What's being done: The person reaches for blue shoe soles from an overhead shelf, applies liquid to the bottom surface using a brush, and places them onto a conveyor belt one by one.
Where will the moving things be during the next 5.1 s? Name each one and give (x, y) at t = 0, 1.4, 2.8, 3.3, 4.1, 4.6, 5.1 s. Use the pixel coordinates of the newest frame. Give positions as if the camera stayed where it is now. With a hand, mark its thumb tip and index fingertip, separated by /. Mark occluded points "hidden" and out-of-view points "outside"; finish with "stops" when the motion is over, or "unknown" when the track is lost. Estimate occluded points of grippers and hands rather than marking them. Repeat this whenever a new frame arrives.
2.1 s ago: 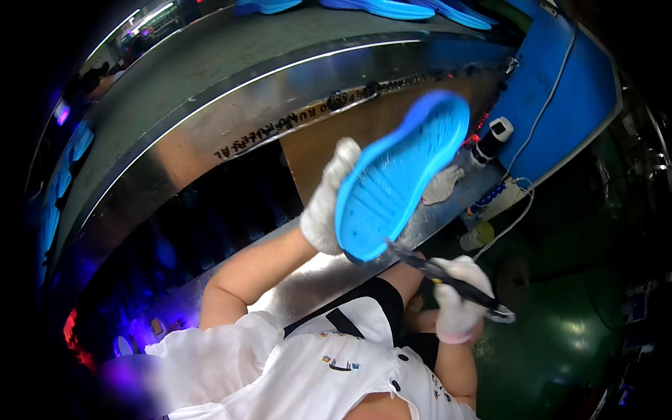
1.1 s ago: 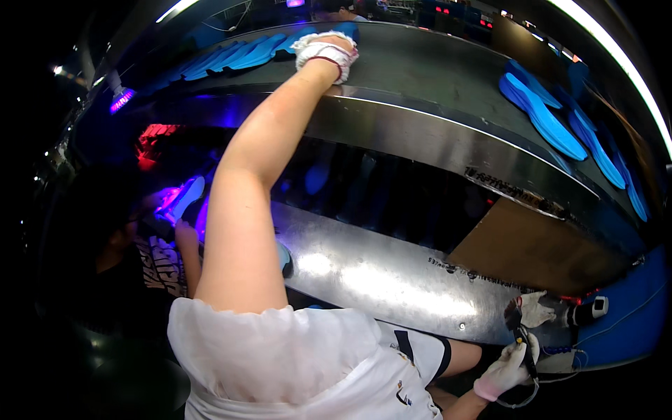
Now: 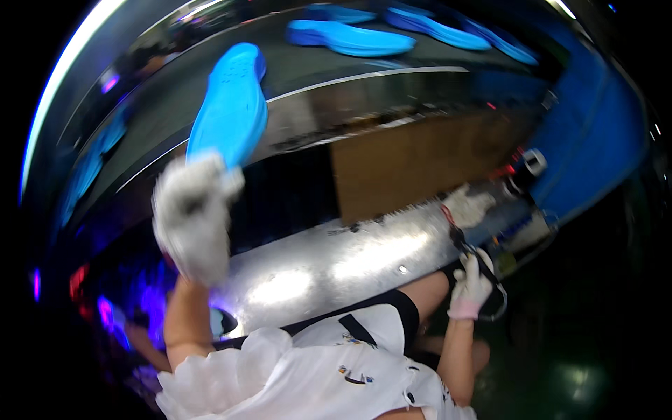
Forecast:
black brush with tube: (472, 257) (428, 260) (411, 288) (447, 281) (439, 285) (449, 258) (459, 290)
blue shoe sole: (229, 110) (419, 230) (424, 249) (425, 230) (430, 232) (440, 227) (276, 29)
left hand: (226, 180)/(221, 176) (385, 224)/(422, 235) (389, 247)/(422, 211) (404, 183)/(422, 212) (399, 185)/(419, 211) (396, 196)/(437, 228) (225, 27)/(316, 25)
right hand: (473, 257)/(475, 247) (418, 255)/(427, 250) (409, 289)/(408, 277) (442, 281)/(440, 265) (434, 288)/(434, 272) (441, 261)/(448, 250) (456, 300)/(471, 279)

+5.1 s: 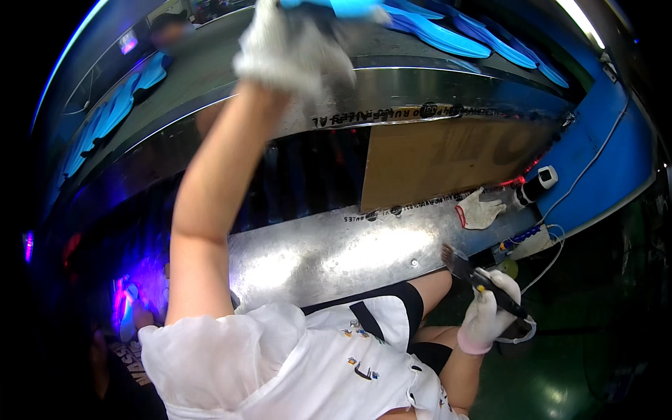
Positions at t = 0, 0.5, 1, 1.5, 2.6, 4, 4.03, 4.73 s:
black brush with tube: (483, 286) (461, 275) (485, 264) (495, 258) (467, 234) (427, 265) (427, 261) (423, 282)
blue shoe sole: (336, 6) outside stops
blue shoe sole: (150, 73) (164, 56) (222, 51) (407, 230) (445, 230) (442, 238) (443, 236) (438, 240)
left hand: outside/(397, 11) (160, 79)/(158, 81) (202, 73)/(202, 64) (387, 268)/(385, 261) (407, 206)/(446, 225) (436, 190)/(457, 221) (436, 192)/(455, 217) (416, 235)/(449, 216)
right hand: (479, 295)/(495, 276) (453, 283)/(466, 267) (480, 264)/(486, 256) (492, 254)/(495, 250) (458, 236)/(467, 228) (417, 272)/(421, 257) (415, 273)/(419, 260) (425, 282)/(427, 269)

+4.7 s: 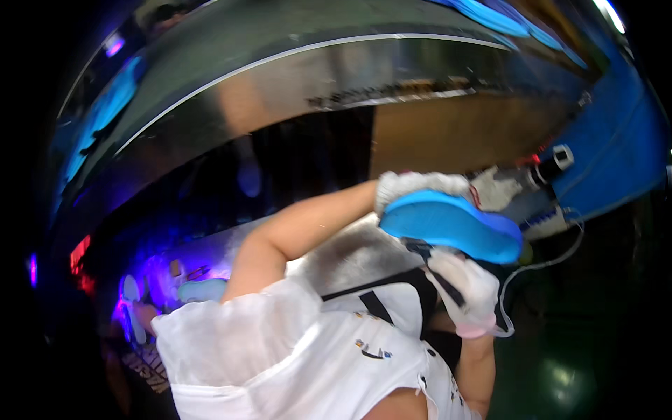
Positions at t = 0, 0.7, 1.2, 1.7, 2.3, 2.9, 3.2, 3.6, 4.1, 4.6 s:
black brush with tube: (436, 273) (463, 280) (484, 279) (477, 262) (488, 252) (499, 252) (469, 217) (466, 237) (429, 258) (445, 258)
blue shoe sole: (452, 226) (445, 211) (437, 188) (259, 13) stops
blue shoe sole: hidden hidden (127, 81) (127, 81) (152, 66) (420, 220) (425, 212) (435, 217) (452, 198) (447, 196)
left hand: (429, 223)/(464, 201) (449, 153)/(457, 198) (377, 139)/(444, 171) (168, 57)/(183, 46) (154, 119)/(135, 111) (399, 266)/(398, 254) (387, 191)/(423, 213) (412, 202)/(443, 220) (420, 191)/(467, 207) (415, 177)/(463, 198)
right hand: (439, 272)/(440, 260) (457, 278)/(461, 264) (468, 283)/(480, 272) (467, 274)/(481, 258) (487, 260)/(495, 247) (498, 249)/(500, 244) (474, 217)/(471, 220) (450, 237)/(456, 234) (437, 249)/(442, 243) (439, 259)/(450, 248)

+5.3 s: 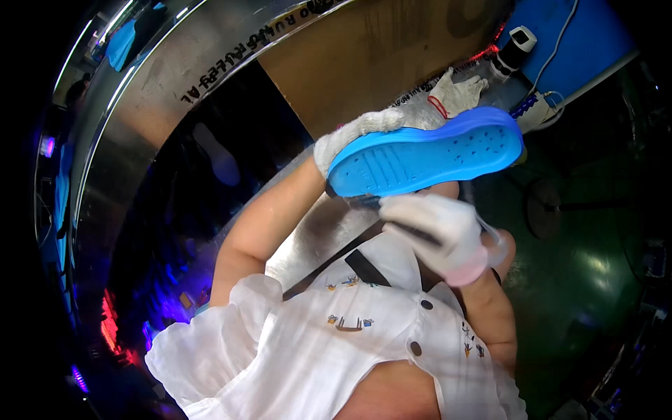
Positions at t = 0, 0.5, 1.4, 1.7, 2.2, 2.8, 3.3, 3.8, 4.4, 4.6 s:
black brush with tube: (404, 226) (419, 222) (417, 211) (428, 223) (473, 177) (486, 205) (452, 180) (458, 179) (464, 154) (473, 150)
blue shoe sole: (124, 42) (124, 42) (124, 42) (124, 42) (124, 42) (124, 42) (124, 42) (144, 12) (154, 7) (154, 7)
blue shoe sole: (425, 155) (422, 153) (421, 150) (415, 142) (434, 130) (247, 68) (122, 34) stops
blue shoe sole: hidden hidden hidden hidden hidden (43, 187) (43, 187) (43, 187) (59, 159) (67, 146)
left hand: (381, 114)/(421, 126) (382, 158)/(412, 112) (367, 161)/(413, 114) (384, 103)/(411, 107) (372, 101)/(418, 116) (97, 84)/outside (57, 179)/(50, 160) outside (64, 188)/(59, 184) (104, 211)/(87, 201)
right hand: (398, 227)/(392, 210) (426, 221)/(413, 205) (420, 221)/(412, 206) (432, 224)/(426, 211) (447, 174)/(455, 163) (483, 218)/(495, 192) (446, 187)/(450, 165) (457, 183)/(459, 164) (468, 150)/(462, 138) (474, 151)/(473, 142)

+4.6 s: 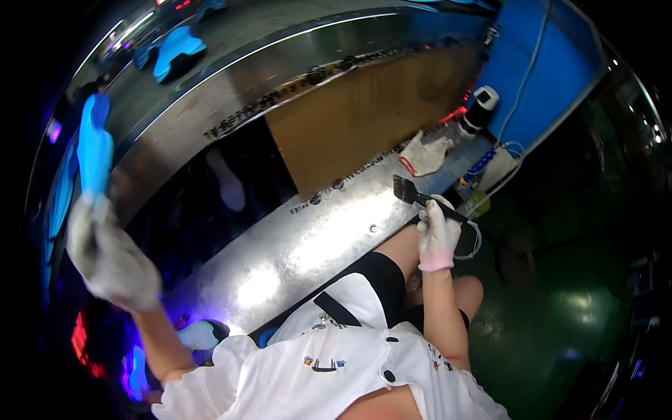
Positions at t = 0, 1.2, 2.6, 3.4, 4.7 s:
black brush with tube: (428, 203) (408, 185) (356, 252) (367, 253) (383, 223)
blue shoe sole: (94, 147) (374, 201) (370, 177) (373, 204) (368, 175)
left hand: (115, 216)/(102, 201) (339, 189)/(380, 194) (319, 155)/(381, 168) (345, 187)/(376, 169) (313, 153)/(385, 167)
right hand: (429, 203)/(430, 195) (396, 188)/(401, 186) (357, 248)/(363, 236) (368, 253)/(362, 242) (378, 218)/(377, 210)

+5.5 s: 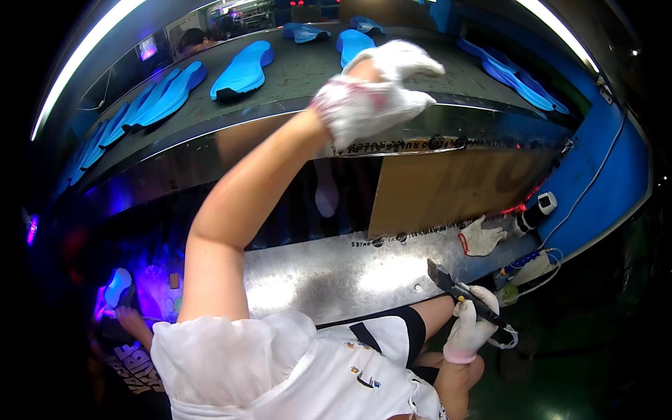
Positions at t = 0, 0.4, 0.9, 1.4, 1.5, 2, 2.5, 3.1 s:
black brush with tube: (464, 296) (463, 297) (460, 287) (471, 286) (474, 287) (481, 282) (461, 282) (455, 269)
blue shoe sole: (355, 47) (344, 48) (344, 56) stops
blue shoe sole: (173, 94) (173, 94) (186, 85) (189, 79) (216, 75) (415, 261) (425, 254) (444, 261)
left hand: (422, 90)/(434, 68) (371, 89)/(379, 81) (164, 92)/(169, 78) (176, 90)/(168, 85) (206, 120)/(192, 106) (392, 295)/(394, 289) (406, 239)/(433, 258) (418, 246)/(447, 258)
right hand: (464, 303)/(473, 288) (455, 304)/(467, 290) (455, 292)/(461, 279) (472, 289)/(473, 279) (474, 290)/(477, 281) (486, 282)/(487, 278) (474, 282)/(470, 280) (450, 271)/(458, 267)

